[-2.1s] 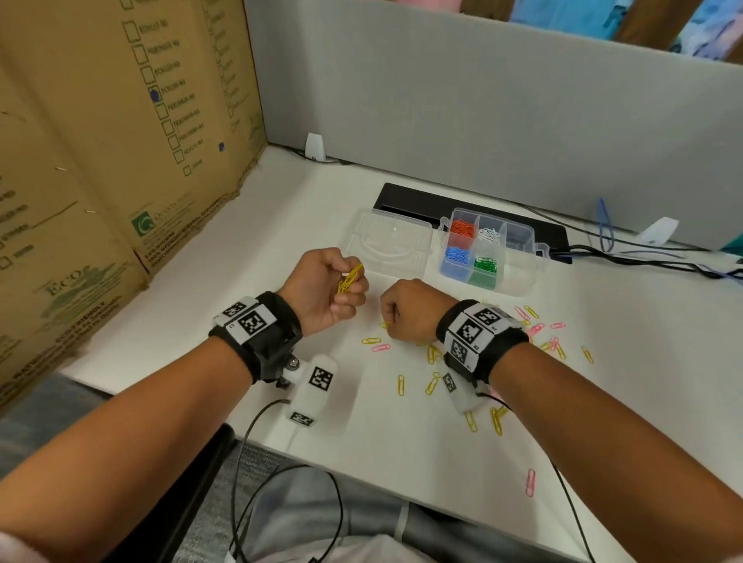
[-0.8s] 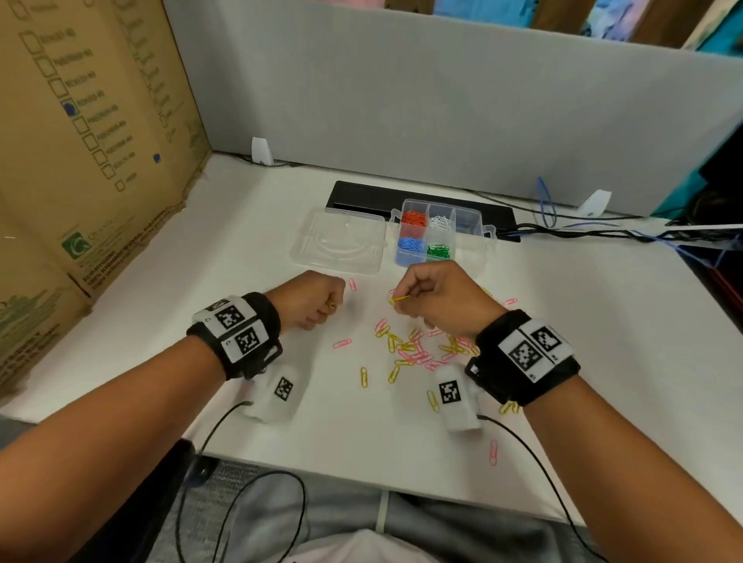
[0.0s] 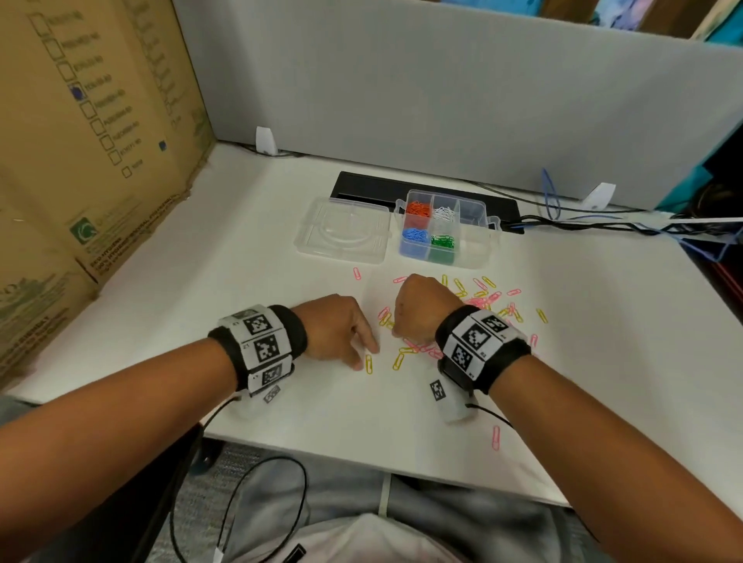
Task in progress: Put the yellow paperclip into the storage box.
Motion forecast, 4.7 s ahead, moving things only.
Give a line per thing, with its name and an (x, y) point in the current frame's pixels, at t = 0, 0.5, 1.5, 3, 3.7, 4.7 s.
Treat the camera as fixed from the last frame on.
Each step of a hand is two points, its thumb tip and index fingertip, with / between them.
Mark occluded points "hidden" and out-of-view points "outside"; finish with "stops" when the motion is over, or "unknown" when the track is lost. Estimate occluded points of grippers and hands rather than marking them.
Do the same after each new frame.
bunch of yellow paperclips: hidden hidden (423, 277) (468, 222) stops
left hand: (367, 366)/(379, 353) (374, 359)/(367, 357) (440, 253)/(454, 257) (476, 185)/(494, 177) (437, 240)/(443, 239) (381, 326)/(387, 326)
right hand: (393, 331)/(400, 319) (407, 319)/(410, 321) (458, 262)/(462, 267) (541, 293)/(542, 300) (509, 297)/(507, 301) (457, 294)/(454, 286)

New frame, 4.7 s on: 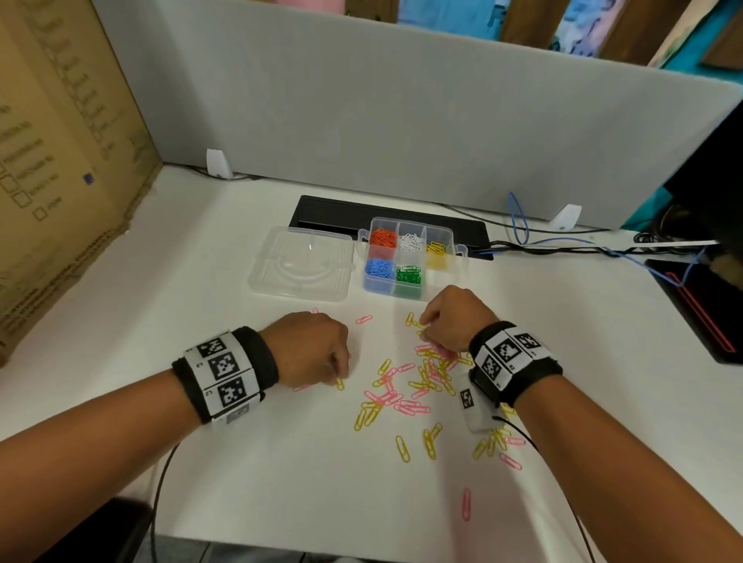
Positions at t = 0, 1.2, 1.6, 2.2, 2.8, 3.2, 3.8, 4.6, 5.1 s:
bunch of yellow paperclips: hidden hidden (362, 332) hidden hidden (367, 364) (347, 368) (314, 374) hidden
yellow paperclip: hidden hidden (413, 315) (408, 323) (405, 325) (373, 332) hidden hidden hidden
left hand: (340, 379)/(348, 376) (387, 352)/(376, 355) (375, 328)/(378, 329) (374, 352)/(359, 349) (372, 352)/(364, 354) (372, 327)/(389, 343) (382, 419)/(347, 401) (325, 362)/(315, 372) (383, 409)/(372, 398)
right hand: (424, 334)/(421, 324) (421, 340)/(424, 337) (420, 319)/(419, 315) (418, 320)/(415, 321) (411, 322)/(411, 325) (374, 341)/(377, 333) (379, 387)/(394, 385) (376, 368)/(376, 370) (412, 428)/(403, 436)

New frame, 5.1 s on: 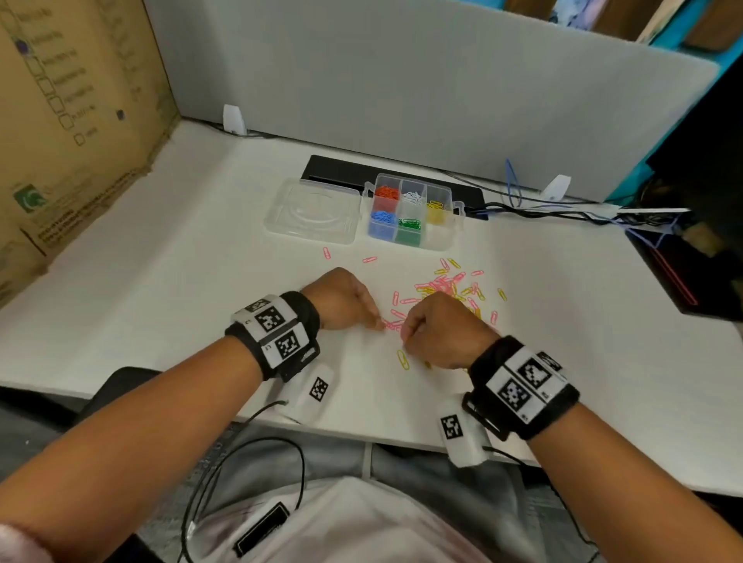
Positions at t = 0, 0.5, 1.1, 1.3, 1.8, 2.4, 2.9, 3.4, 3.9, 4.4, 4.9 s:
bunch of yellow paperclips: hidden hidden (394, 317) hidden hidden hidden (411, 314) hidden hidden hidden (449, 281)
left hand: (387, 323)/(377, 316) (378, 316)/(362, 326) (406, 301)/(404, 300) (410, 303)/(399, 296) (425, 362)/(440, 348) (431, 348)/(429, 351) (434, 307)/(439, 307) (432, 287)/(428, 307) (486, 334)/(494, 333) (489, 335)/(488, 334) (469, 271)/(465, 274)
right hand: (413, 340)/(405, 346) (407, 354)/(408, 355) (460, 313)/(454, 318) (494, 343)/(498, 350) (469, 359)/(477, 353) (458, 363)/(464, 363) (450, 311)/(454, 311) (503, 296)/(500, 302) (533, 342)/(530, 340) (526, 319)/(531, 322) (499, 290)/(513, 284)

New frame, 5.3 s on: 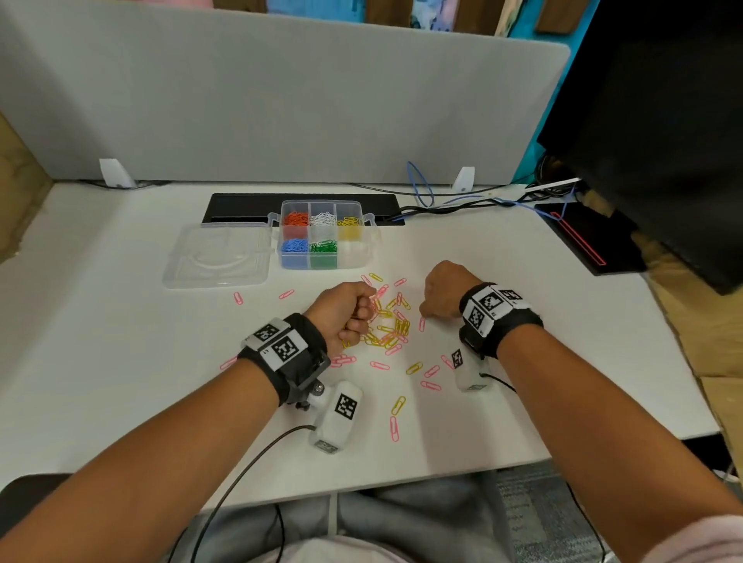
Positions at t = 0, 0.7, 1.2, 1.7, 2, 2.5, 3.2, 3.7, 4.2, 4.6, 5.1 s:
bunch of yellow paperclips: hidden hidden (349, 329) (349, 254) (349, 216) (349, 223) stops
left hand: (373, 293)/(362, 301) (362, 298)/(348, 311) (361, 299)/(360, 313) (340, 208)/(325, 222) (346, 159)/(345, 166) (348, 173)/(356, 174) (337, 193)/(345, 175) (344, 189)/(361, 174) (347, 300)/(353, 297) (335, 324)/(351, 324) (336, 337)/(349, 328)
right hand: (420, 310)/(433, 302) (407, 322)/(383, 319) (377, 313)/(383, 310) (426, 291)/(432, 299) (435, 305)/(440, 306) (435, 305)/(439, 303) (434, 302)/(440, 302) (434, 303)/(439, 304) (414, 306)/(417, 305) (373, 318)/(363, 334) (380, 317)/(375, 323)

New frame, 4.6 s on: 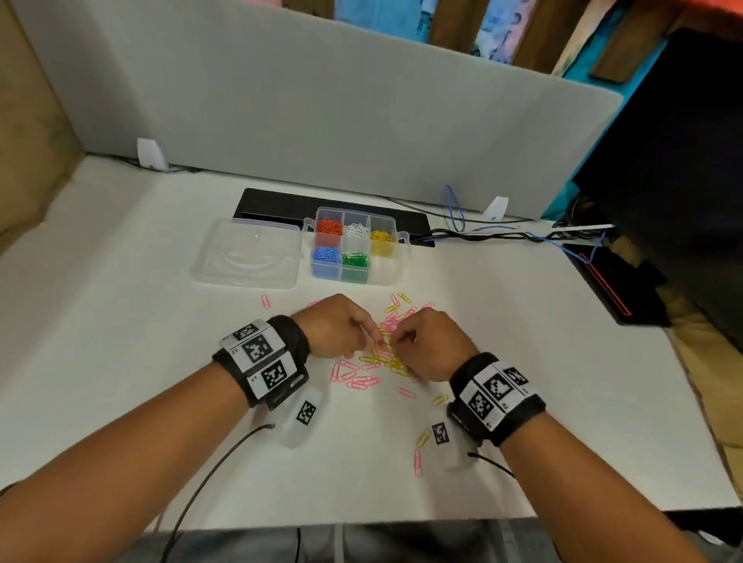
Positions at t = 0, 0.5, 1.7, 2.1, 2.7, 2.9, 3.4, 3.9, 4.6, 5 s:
left hand: (366, 344)/(382, 346) (363, 357)/(377, 348) (363, 324)/(378, 320) (373, 325)/(384, 319) (381, 319)/(386, 331) (354, 315)/(376, 316) (364, 356)/(380, 342) (356, 336)/(364, 349) (372, 347)/(370, 349) (358, 362)/(348, 364)
right hand: (404, 343)/(392, 357) (409, 341)/(404, 348) (385, 373)/(390, 362) (411, 343)/(409, 349) (402, 303)/(401, 305) (406, 336)/(400, 344) (397, 340)/(398, 340) (403, 349)/(399, 358) (387, 365)/(371, 360) (393, 368)/(392, 377)

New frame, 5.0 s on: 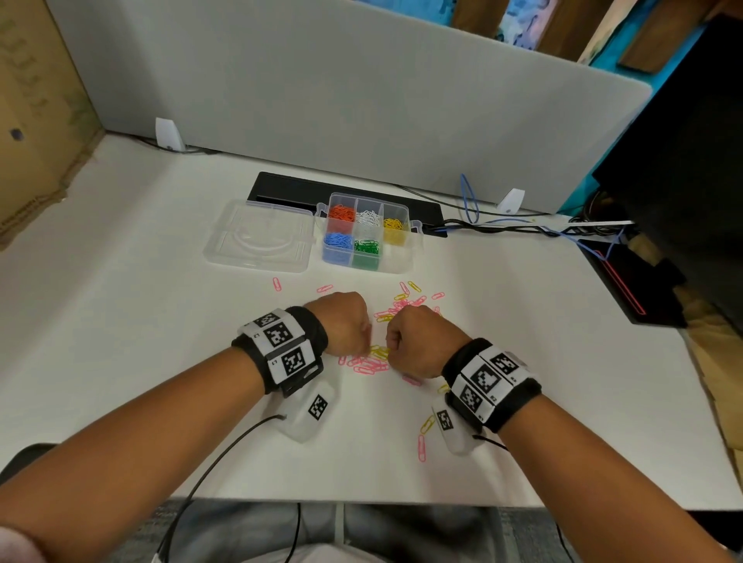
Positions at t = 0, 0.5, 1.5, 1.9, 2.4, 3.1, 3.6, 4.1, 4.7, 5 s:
bunch of yellow paperclips: hidden hidden (378, 327) hidden hidden hidden hidden hidden hidden (413, 316)
left hand: (366, 347)/(356, 348) (372, 340)/(355, 346) (390, 295)/(399, 311) (408, 295)/(393, 312) (421, 353)/(416, 350) (414, 340)/(406, 341) (411, 348)/(409, 347) (411, 368)/(392, 359) (407, 358)/(399, 362) (423, 312)/(427, 317)
right hand: (400, 355)/(399, 364) (387, 348)/(386, 351) (394, 300)/(396, 298) (425, 363)/(441, 355) (443, 360)/(450, 356) (444, 355)/(446, 356) (448, 365)/(437, 371) (451, 363)/(441, 367) (445, 331)/(440, 335) (448, 332)/(451, 338)

